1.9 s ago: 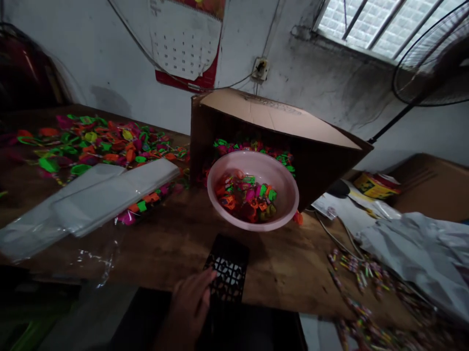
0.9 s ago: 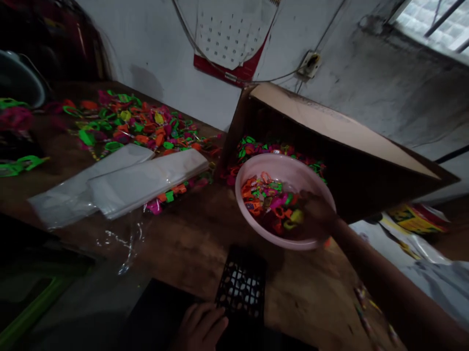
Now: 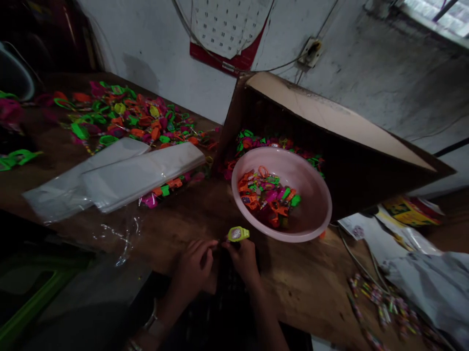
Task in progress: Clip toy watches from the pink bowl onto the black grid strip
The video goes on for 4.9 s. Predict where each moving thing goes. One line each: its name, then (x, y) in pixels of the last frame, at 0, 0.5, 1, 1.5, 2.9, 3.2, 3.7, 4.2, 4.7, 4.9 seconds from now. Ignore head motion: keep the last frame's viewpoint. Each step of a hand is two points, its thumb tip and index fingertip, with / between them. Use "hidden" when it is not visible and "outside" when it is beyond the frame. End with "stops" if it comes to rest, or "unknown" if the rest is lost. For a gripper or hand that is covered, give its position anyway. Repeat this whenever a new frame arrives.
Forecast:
black plastic grid strip: (233, 278) (240, 277) (238, 276) (231, 286) (238, 280) (238, 276) (229, 284) (250, 283) (240, 278) (240, 278)
pink toy watch: hidden hidden hidden (250, 245) (240, 242) (241, 240) stops
orange toy watch: hidden hidden hidden hidden hidden (311, 235) (240, 261) (233, 248) stops
left hand: (210, 250)/(218, 243) (227, 242)/(230, 237) (224, 241)/(226, 237) (223, 241)/(227, 235) (223, 240)/(228, 236) (224, 241)/(229, 237) (224, 241)/(228, 235) stops
right hand: (224, 242)/(223, 240) (266, 199)/(265, 203) (268, 191)/(268, 194) (230, 252)/(231, 248) (267, 200)/(259, 198) (285, 235)/(282, 230) (227, 261)/(228, 256) (225, 254)/(225, 249) (268, 206)/(259, 201) (256, 196)/(242, 189)

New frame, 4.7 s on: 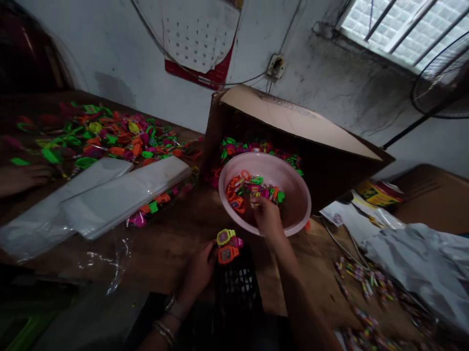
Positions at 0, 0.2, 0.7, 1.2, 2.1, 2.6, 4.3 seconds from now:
black plastic grid strip: (238, 283) (238, 283) (232, 280) (234, 282) (228, 290) (232, 284) (238, 283)
orange toy watch: hidden hidden (235, 204) (246, 194) (247, 276) (234, 268) (232, 264)
right hand: (256, 208)/(247, 205) (245, 200)/(230, 196) (238, 205)/(228, 200) (248, 199)/(245, 194) (236, 278)/(234, 269) (225, 273)/(223, 272) (281, 191)/(277, 194)

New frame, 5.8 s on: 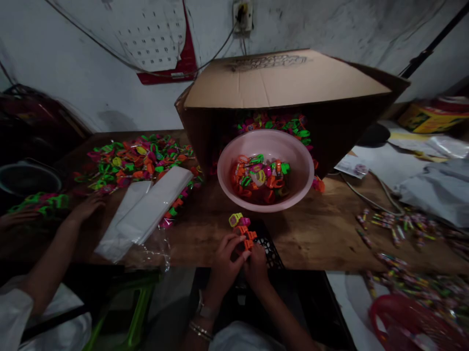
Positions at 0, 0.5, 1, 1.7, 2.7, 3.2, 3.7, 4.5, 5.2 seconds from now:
black plastic grid strip: (267, 252) (260, 252) (257, 249) (255, 241) (261, 247) (258, 244) (258, 249) (256, 245) (261, 246)
orange toy watch: (248, 244) (248, 240) (244, 234) (239, 236) stops
orange toy watch: hidden hidden hidden (266, 248) (249, 246) stops
green toy watch: hidden hidden hidden hidden hidden hidden hidden (277, 261) (250, 260)
left hand: (244, 251)/(245, 238) (245, 247)/(248, 236) (240, 242)/(240, 230) (241, 244)/(239, 239) (240, 245)/(241, 240) (239, 246)/(240, 239) (240, 244)/(242, 237) (226, 249)/(228, 241) (240, 264)/(241, 254)
right hand: (243, 253)/(240, 248) (254, 177)/(253, 175) (244, 178)/(243, 178) (254, 252)/(255, 247) (260, 224)/(254, 220) unknown

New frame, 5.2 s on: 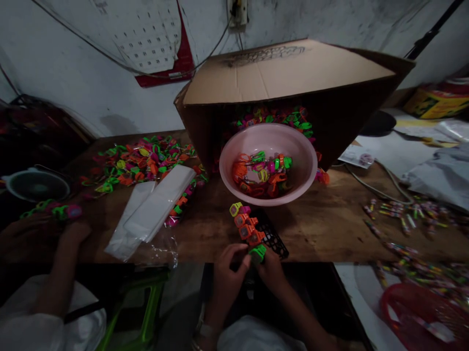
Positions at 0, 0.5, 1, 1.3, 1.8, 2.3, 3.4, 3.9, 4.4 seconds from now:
green toy watch: (257, 253) (256, 246) stops
orange toy watch: hidden hidden hidden hidden (253, 173) (286, 235) (263, 250) (267, 249) (267, 249)
left hand: (247, 257)/(247, 248) (253, 251)/(253, 239) (252, 256)/(256, 239) (253, 255)/(253, 240) (252, 253)/(252, 239) (254, 251)/(253, 238) (253, 249)/(250, 239) (263, 258)/(266, 244) (262, 255)/(268, 245)
right hand: (253, 256)/(250, 255) (254, 253)/(247, 248) (250, 174)/(245, 177) (253, 176)/(248, 176) (265, 183)/(264, 181) (275, 246)/(272, 243) (260, 256)/(253, 253) (274, 188)/(267, 187) (243, 179)/(239, 180)

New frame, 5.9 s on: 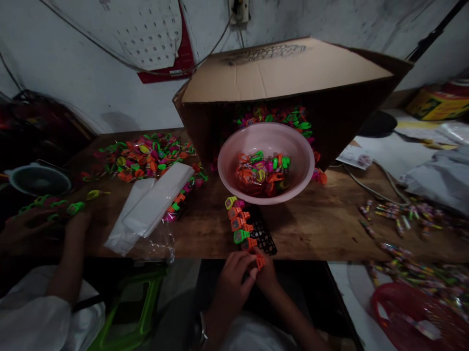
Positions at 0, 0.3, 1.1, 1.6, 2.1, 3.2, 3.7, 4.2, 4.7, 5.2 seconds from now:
black plastic grid strip: (259, 234) (258, 233) (259, 233) (260, 232) (259, 232) (239, 241) (242, 242) (239, 242) (236, 249) (242, 244)
yellow toy watch: (231, 203) (230, 202) (230, 201) (230, 199) (230, 202) (216, 211) (217, 210) stops
pink toy watch: (240, 205) (239, 204) (239, 204) (238, 201) (239, 203) (224, 215) stops
orange toy watch: (234, 214) (232, 213) (233, 213) (234, 210) (234, 212) (218, 224) (226, 228) stops
orange toy watch: (244, 216) (243, 217) (243, 215) (244, 213) (244, 214) (227, 228) hidden hidden hidden hidden
orange toy watch: (237, 224) (235, 224) (237, 223) (237, 221) (238, 222) (219, 236) (223, 237) stops
orange toy watch: (248, 228) (245, 229) (246, 227) (247, 224) (247, 226) (227, 242) stops
green toy watch: (240, 236) (238, 236) (241, 234) (241, 231) (242, 233) (221, 249) stops
orange toy watch: (250, 244) (248, 243) (251, 241) (251, 238) (252, 239) (229, 258) stops
orange toy watch: (258, 259) (247, 253) (247, 249) (248, 247) (248, 247) (220, 267) (220, 265) (220, 267) stops
orange toy watch: hidden hidden hidden (291, 212) (260, 257) (227, 278) stops
orange toy watch: hidden hidden hidden hidden hidden hidden (253, 212) (248, 220) (234, 213) (234, 209)
left hand: (253, 269)/(258, 258) (243, 260)/(244, 248) (244, 256)/(244, 244) (244, 257)/(245, 242) (241, 257)/(243, 244) (211, 273)/(211, 258) (219, 216)/(218, 209) (225, 212)/(225, 206) (224, 213)/(225, 207) (230, 213)/(231, 204)

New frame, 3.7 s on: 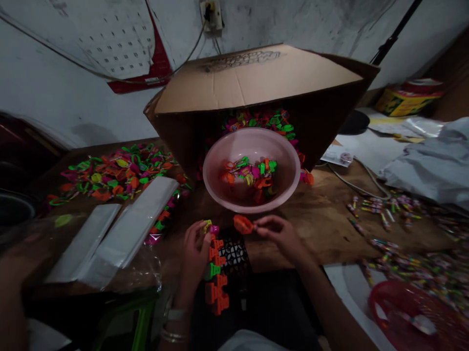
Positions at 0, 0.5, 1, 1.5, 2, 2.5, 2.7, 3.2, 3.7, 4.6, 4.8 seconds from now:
black plastic grid strip: (234, 258) (232, 258) (229, 267) (235, 259) (233, 257) (233, 263) (232, 267) (232, 260) (235, 260) (232, 274) (232, 278)
orange toy watch: (243, 224) (240, 232) (225, 225) (224, 222) stops
left hand: (207, 233)/(207, 225) (214, 227)/(214, 220) (214, 228)/(215, 222) (220, 227)/(220, 217) (221, 225)/(222, 216) (220, 225)/(221, 216) (219, 225)/(221, 216) (223, 227)/(222, 215) (227, 234)/(225, 214) (229, 244)/(228, 233) (226, 242)/(227, 234)
right hand: (257, 229)/(258, 225) (244, 241)/(239, 238) (222, 231)/(221, 228) (234, 224)/(227, 223) (231, 185)/(230, 184) (224, 239)/(229, 237) (225, 236)/(225, 234) (237, 209)/(232, 208) (227, 186)/(228, 184) (225, 244)/(223, 241) (225, 243)/(221, 240)

